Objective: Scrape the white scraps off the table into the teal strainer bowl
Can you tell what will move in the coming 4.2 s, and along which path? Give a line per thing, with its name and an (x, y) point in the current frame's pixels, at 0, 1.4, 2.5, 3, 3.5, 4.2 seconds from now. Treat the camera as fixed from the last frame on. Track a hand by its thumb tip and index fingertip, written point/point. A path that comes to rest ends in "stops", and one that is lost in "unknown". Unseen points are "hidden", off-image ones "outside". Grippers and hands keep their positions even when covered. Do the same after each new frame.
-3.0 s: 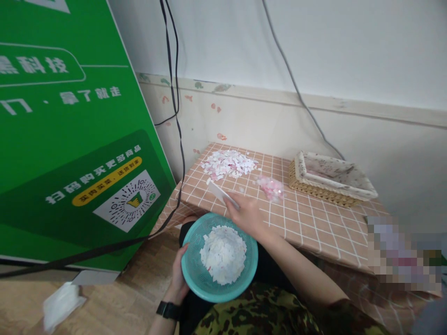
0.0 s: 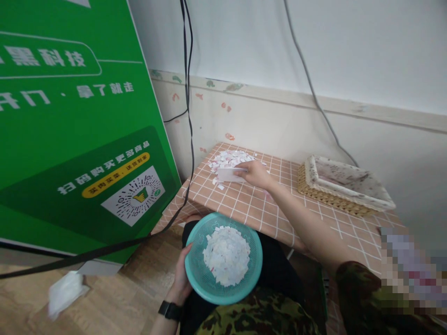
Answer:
white scraper card: (230, 175) (244, 177) (240, 180) (232, 185) (242, 191) (251, 196)
small bunch of white scraps: (219, 184) (219, 184) (219, 184) (227, 192) stops
right hand: (238, 172)/(234, 171) (250, 173)/(247, 174) (249, 179)/(246, 178) (240, 185)/(236, 184) (252, 192)/(247, 191) (258, 196)/(254, 195)

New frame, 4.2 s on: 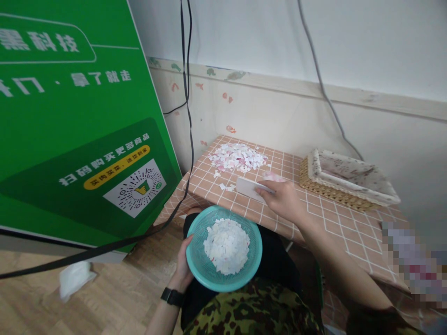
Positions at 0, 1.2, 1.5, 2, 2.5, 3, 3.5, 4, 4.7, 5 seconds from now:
white scraper card: (251, 189) (248, 189) (246, 189) (249, 189) (239, 193) (252, 186) (248, 182) (241, 191) (236, 186) (237, 181)
right hand: (258, 189)/(254, 188) (257, 198)/(251, 191) (255, 197)/(251, 192) (256, 196)/(251, 191) (250, 203)/(241, 195) (260, 193)/(254, 188) (255, 191)/(252, 188) (254, 193)/(248, 191) (245, 187)/(241, 184) (245, 184)/(241, 181)

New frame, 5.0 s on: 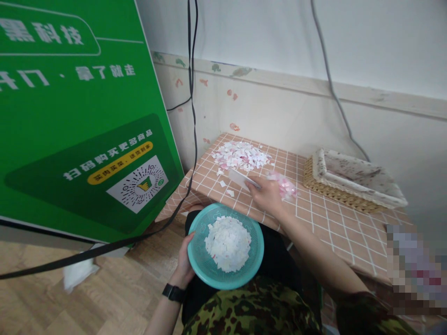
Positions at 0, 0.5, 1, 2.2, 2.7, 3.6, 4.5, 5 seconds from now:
teal strainer bowl: (226, 246) (216, 240) (215, 239) (219, 240) (227, 246) (241, 249) (241, 251) hidden
white scraper card: (241, 180) (237, 191) (233, 180) (230, 184) (244, 172) (245, 164) (247, 163) (240, 162)
left hand: (197, 234)/(202, 233) (186, 229)/(191, 226) (186, 226)/(192, 222) (191, 227)/(196, 224) (199, 227)/(205, 227) (213, 223)/(219, 225) (210, 228)/(216, 230) unknown
right hand: (249, 183)/(245, 180) (247, 192)/(240, 190) (241, 182)/(236, 180) (239, 196)/(233, 188) (250, 175)/(247, 174) (252, 163)/(247, 162) (254, 162)/(251, 162) (248, 162)/(243, 161)

